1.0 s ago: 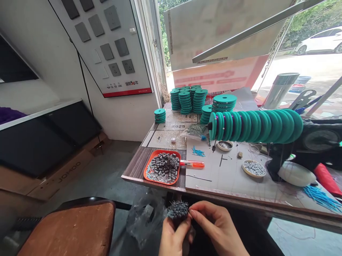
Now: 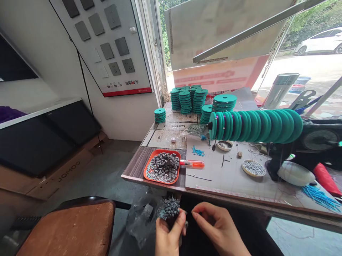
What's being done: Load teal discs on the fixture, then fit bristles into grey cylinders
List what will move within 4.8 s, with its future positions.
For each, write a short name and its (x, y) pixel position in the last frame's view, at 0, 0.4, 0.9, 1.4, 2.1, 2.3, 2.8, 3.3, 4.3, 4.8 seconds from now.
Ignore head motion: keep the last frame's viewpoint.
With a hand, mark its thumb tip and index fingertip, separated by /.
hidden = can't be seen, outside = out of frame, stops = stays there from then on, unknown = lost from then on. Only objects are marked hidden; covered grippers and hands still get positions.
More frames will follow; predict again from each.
large spiky cluster of grey cylinders: (170, 209) (170, 209) (170, 209) (171, 209) (170, 208) (171, 209) (172, 208) (172, 210) (172, 162) (172, 162)
left hand: (186, 211)/(178, 212) (186, 211)/(178, 211) (186, 210)/(180, 213) (186, 211)/(180, 214) (186, 210)/(181, 214) (187, 211)/(181, 214) (188, 211)/(178, 211) (187, 212)/(178, 212) (146, 162)/(146, 160) (166, 177)/(168, 180)
right hand: (191, 212)/(193, 222) (190, 212)/(192, 222) (190, 213)/(191, 222) (189, 213)/(191, 221) (189, 213)/(191, 222) (189, 213)/(191, 221) (190, 214)/(188, 221) (191, 220)/(187, 216) (192, 225)/(190, 236) (194, 217)/(193, 227)

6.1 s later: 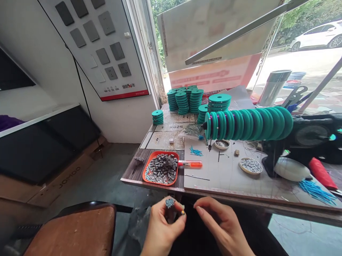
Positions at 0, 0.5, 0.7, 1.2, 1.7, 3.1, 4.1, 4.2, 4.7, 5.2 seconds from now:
large spiky cluster of grey cylinders: (169, 165) (169, 165) (169, 165) (169, 165) (169, 165) (169, 165) (179, 200) (181, 202) (182, 205) (175, 208)
small blue-tipped bristle bundle: (169, 203) (169, 207) (169, 208) (175, 220) (177, 222) (167, 233) (169, 200) (170, 203) (173, 209) hidden
left hand: (187, 213)/(180, 213) (192, 217)/(183, 217) (193, 219)/(183, 216) (187, 221)/(184, 222) (187, 222)/(186, 222) (182, 239)/(179, 246) (192, 209)/(188, 208) (191, 212)/(189, 210) (190, 210)/(185, 207) (190, 209)/(179, 208)
right hand: (198, 210)/(194, 211) (198, 215)/(192, 216) (198, 217)/(193, 218) (194, 219)/(194, 229) (194, 218)/(193, 229) (185, 243)/(177, 225) (193, 203)/(190, 208) (195, 202)/(189, 207) (193, 205)/(189, 208) (190, 206)/(189, 214)

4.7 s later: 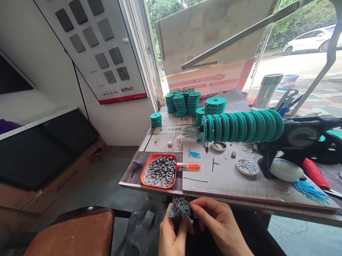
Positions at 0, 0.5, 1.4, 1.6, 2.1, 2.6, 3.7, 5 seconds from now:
large spiky cluster of grey cylinders: (181, 208) (173, 212) (165, 213) (165, 214) (166, 225) hidden (159, 169) (159, 169)
small blue-tipped bristle bundle: (172, 213) hidden hidden hidden hidden hidden (172, 205) (173, 213)
left hand: (188, 213)/(183, 210) (189, 212)/(178, 211) (181, 214)/(173, 213) (181, 213)/(174, 214) (184, 218)/(178, 219) unknown
right hand: (191, 207)/(188, 211) (188, 209)/(188, 217) (208, 212)/(199, 214) (208, 215)/(200, 217) (206, 216)/(199, 217) (198, 231)/(205, 238) (197, 218)/(190, 222) (203, 217)/(196, 219)

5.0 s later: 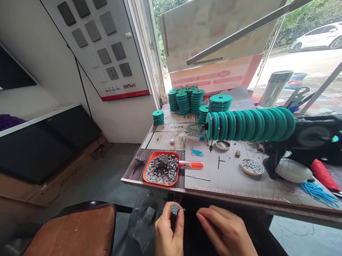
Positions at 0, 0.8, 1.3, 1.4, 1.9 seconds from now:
left hand: (181, 209)/(180, 214) (184, 214)/(183, 218) (191, 213)/(188, 218) (192, 215)/(189, 222) (145, 189)/(141, 210)
right hand: (205, 215)/(199, 217) (205, 215)/(210, 218) (203, 218)/(194, 203) (200, 220)/(195, 209) (199, 228)/(209, 234)

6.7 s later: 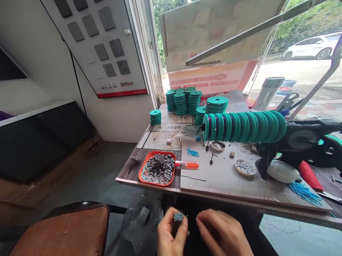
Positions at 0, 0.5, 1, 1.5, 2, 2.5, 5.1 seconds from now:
small blue-tipped bristle bundle: (178, 218) (177, 212) (177, 213) (178, 215) (178, 220) (178, 224) (170, 216)
left hand: (189, 215)/(181, 226) (190, 217)/(183, 218) (191, 216)/(181, 217) (190, 218)/(183, 222) (192, 219)/(185, 231) (193, 220)/(190, 231) (180, 214)/(179, 221)
right hand: (203, 218)/(199, 225) (203, 219)/(199, 222) (208, 218)/(202, 222) (202, 221)/(199, 225) (202, 223)/(200, 226) (204, 228)/(199, 228) unknown

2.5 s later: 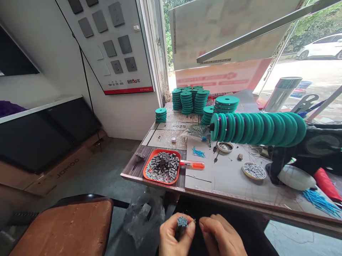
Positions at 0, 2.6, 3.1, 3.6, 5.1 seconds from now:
small blue-tipped bristle bundle: (182, 222) (174, 213) (176, 224) (153, 211) hidden
left hand: (198, 219)/(194, 230) (185, 213)/(183, 220) (189, 219)/(186, 225) (159, 204)/(160, 219) unknown

